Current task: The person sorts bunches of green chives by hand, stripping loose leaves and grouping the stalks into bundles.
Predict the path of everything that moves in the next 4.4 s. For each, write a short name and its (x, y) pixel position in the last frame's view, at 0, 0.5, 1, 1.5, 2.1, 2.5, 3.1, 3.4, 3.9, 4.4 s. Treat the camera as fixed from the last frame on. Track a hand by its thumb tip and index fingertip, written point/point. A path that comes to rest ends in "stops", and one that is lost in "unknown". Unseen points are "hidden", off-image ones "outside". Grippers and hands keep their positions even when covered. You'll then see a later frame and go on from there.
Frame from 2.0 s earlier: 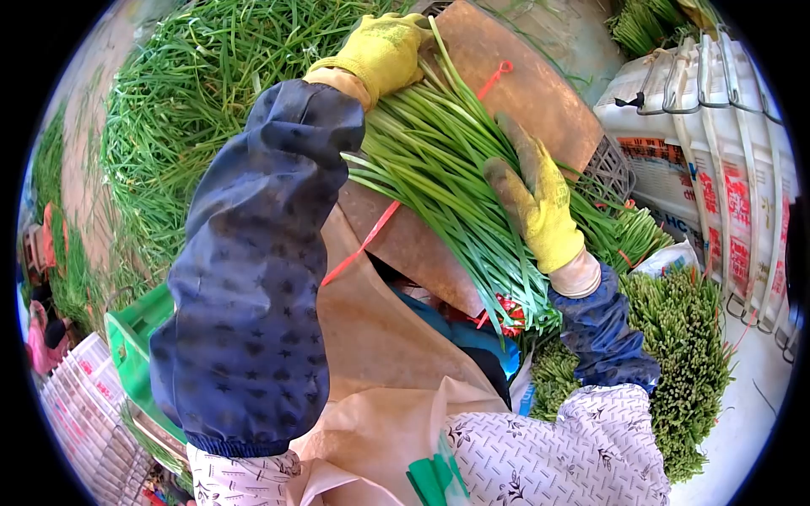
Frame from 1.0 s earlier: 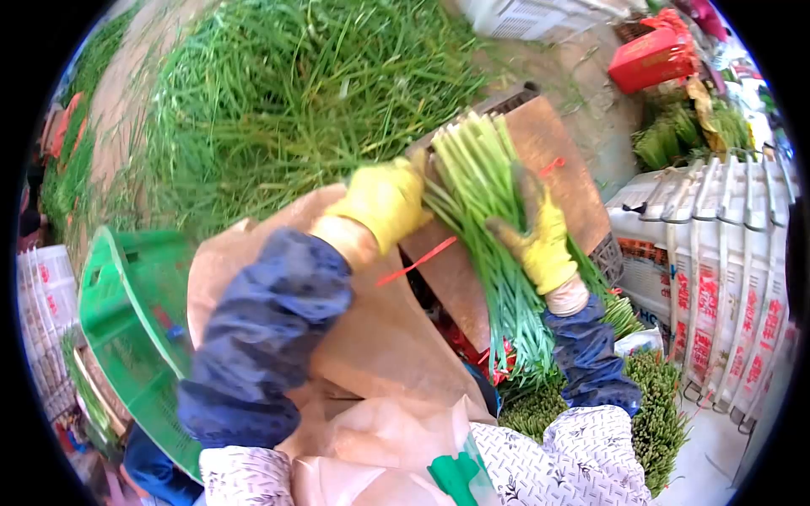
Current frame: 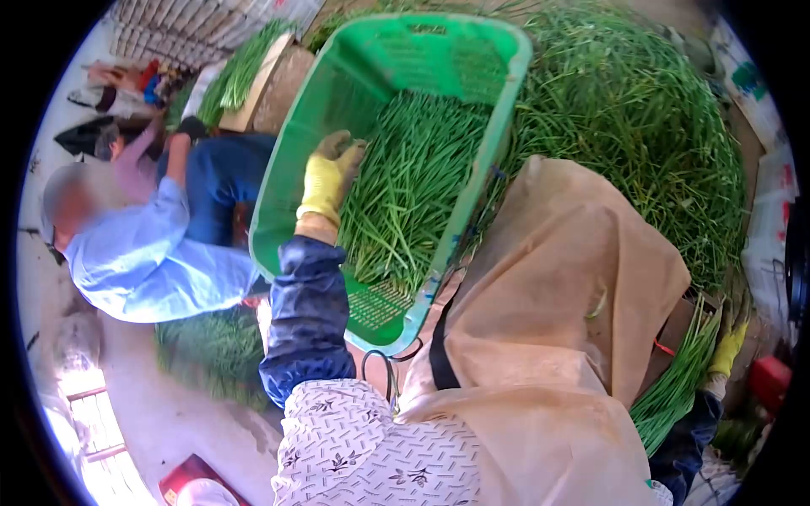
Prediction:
bunch of green chives: hidden hidden hidden (374, 203) (357, 194) (380, 203) (382, 226) (364, 213) (511, 149) (589, 257)
left hand: (363, 147)/(352, 135) (417, 247)/(391, 259) (346, 246)/(320, 224) (346, 234)/(338, 229) (341, 247)/(352, 236) (361, 266)/(377, 245) (377, 284)/(398, 282) (358, 258)/(372, 271) (482, 26)/(495, 29) (498, 326)/(540, 287)
right hand: (729, 305)/(745, 291) (682, 273)/(690, 253) (688, 308)/(693, 287) (681, 325)/(689, 303) (535, 221)/(521, 170) (374, 291)/(351, 288) (409, 293)/(360, 243) (379, 263)/(324, 212) (604, 109)/(577, 75) (682, 216)/(641, 181)

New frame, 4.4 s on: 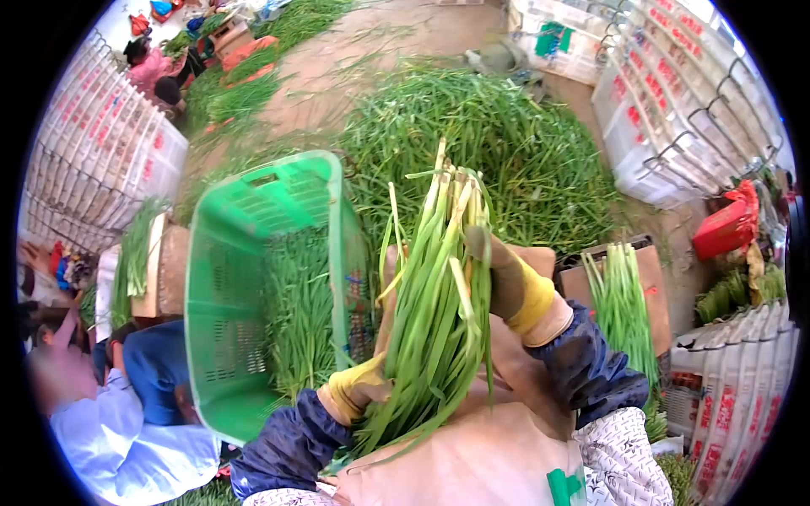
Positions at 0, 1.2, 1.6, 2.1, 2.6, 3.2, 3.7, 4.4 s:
bunch of green chives: (433, 310) (394, 206) (414, 110) (466, 164) (510, 192) (530, 215) (496, 253) (477, 312)
left hand: (400, 400)/(427, 351) (374, 191)/(407, 171) (409, 134)/(437, 115) (439, 184)/(428, 168) (472, 192)/(523, 202) (533, 186)/(535, 193) (438, 344)/(443, 333) (424, 332)/(426, 320)
right hand: (476, 230)/(435, 227) (431, 324)/(431, 279) (428, 237)/(436, 194) (502, 234)/(501, 231) (479, 216)/(484, 195) (561, 225)/(525, 217) (539, 205)/(510, 198) (579, 150)/(569, 155)

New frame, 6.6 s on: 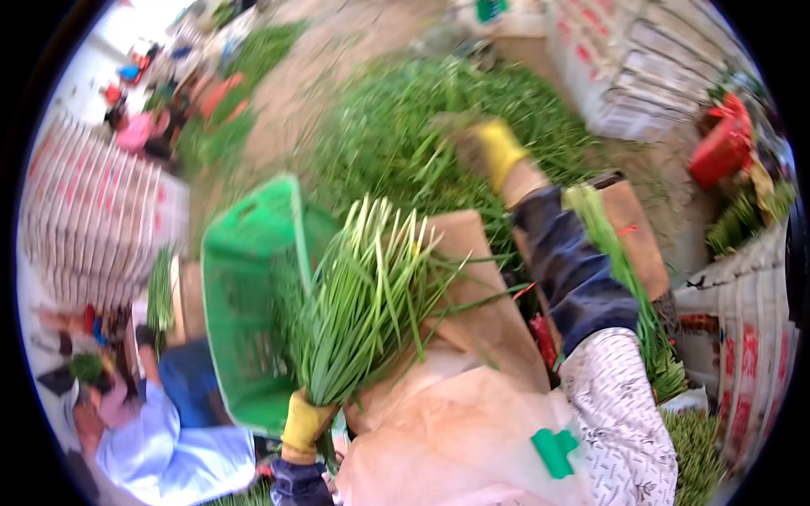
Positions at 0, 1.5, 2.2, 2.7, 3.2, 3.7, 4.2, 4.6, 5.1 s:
bunch of green chives: (361, 304) (342, 305) (349, 304) (360, 308) (369, 309) stops
left hand: (340, 398)/(328, 386) (350, 410)/(353, 387) (352, 407)/(356, 387) (358, 418)/(359, 383) (363, 410)/(353, 372) (362, 414)/(354, 379) stops
right hand: (451, 130)/(440, 122) (397, 237)/(391, 226) (368, 260)/(365, 209) (372, 234)/(368, 228) (357, 259)/(364, 235) (363, 228)/(357, 227) (404, 179)/(405, 139) (369, 255)/(364, 246) (423, 172)/(423, 159)

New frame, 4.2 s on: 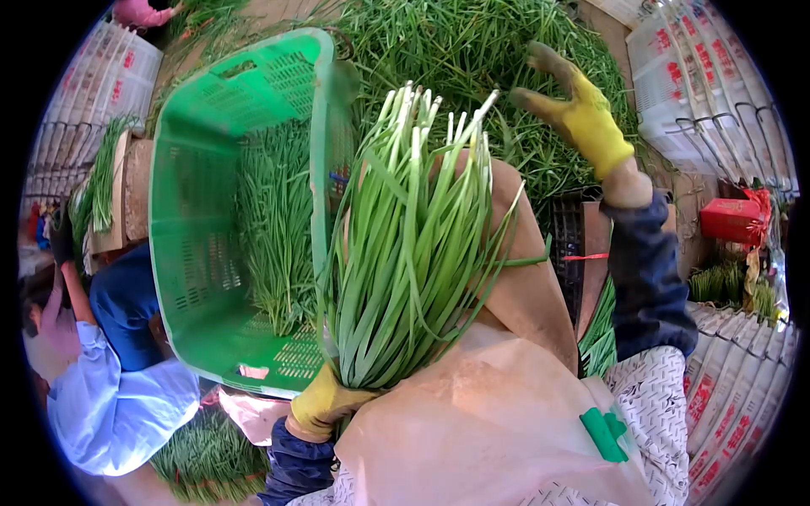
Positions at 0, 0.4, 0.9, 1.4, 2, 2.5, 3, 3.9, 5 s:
bunch of green chives: (405, 253) (407, 260) (410, 254) (411, 259) (423, 256) (436, 267) (432, 278) (426, 240) (572, 110)
left hand: (389, 398)/(369, 338) (394, 402)/(377, 340) (390, 401)/(378, 344) (392, 397)/(383, 352) (388, 400)/(377, 354) (379, 397)/(370, 360) (387, 399)/(374, 361) (356, 376)/(340, 324) (327, 157)/(525, 23)
right hand: (530, 100)/(544, 53) (466, 186)/(456, 169) (535, 99)/(538, 83) (440, 146)/(443, 152) (493, 113)/(506, 57) (494, 82)/(493, 46) (461, 188)/(468, 151) (602, 76)/(607, 70) (547, 84)/(510, 72)

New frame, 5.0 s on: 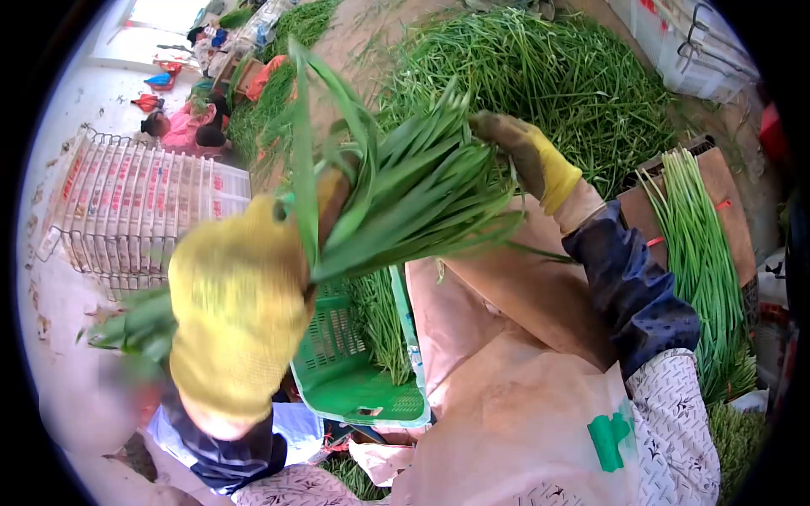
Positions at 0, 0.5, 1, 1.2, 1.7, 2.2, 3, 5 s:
bunch of green chives: (399, 190) (457, 269) (472, 265) (466, 268) (471, 267) (474, 271) (478, 285) (471, 277)
left hand: (299, 264)/(330, 192) (409, 382)/(403, 342) (421, 377)/(412, 336) (430, 374)/(405, 332) (431, 364)/(407, 328) (428, 367)/(409, 328) (420, 368)/(420, 344) (418, 362)/(395, 327)
right hand: (482, 129)/(461, 133) (505, 202)/(505, 201) (530, 133)/(523, 95) (499, 162)/(492, 148) (506, 182)/(500, 138) (551, 136)/(533, 113) (474, 210)/(476, 167) (591, 34)/(571, 62)

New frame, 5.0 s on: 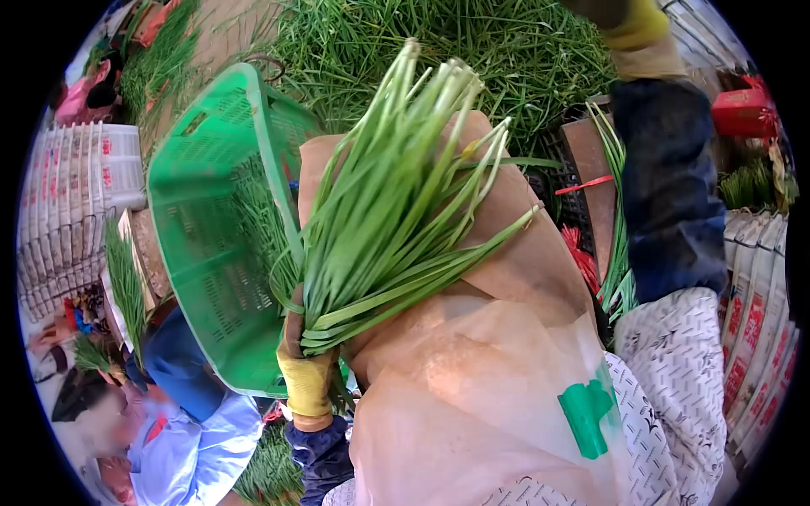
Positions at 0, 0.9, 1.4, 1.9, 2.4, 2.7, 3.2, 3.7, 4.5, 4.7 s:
bunch of green chives: (386, 215) (348, 194) (336, 204) (356, 204) (364, 205) (358, 210) (313, 204) (309, 32) (491, 6) outside
left hand: (332, 328)/(297, 290) (340, 356)/(335, 303) (359, 353)/(342, 309) (357, 354)/(337, 312) (355, 346)/(345, 311) (350, 349)/(339, 308) (272, 349)/(264, 284) (231, 49)/(232, 35) (251, 154)/(264, 95) (241, 205)/(267, 99)

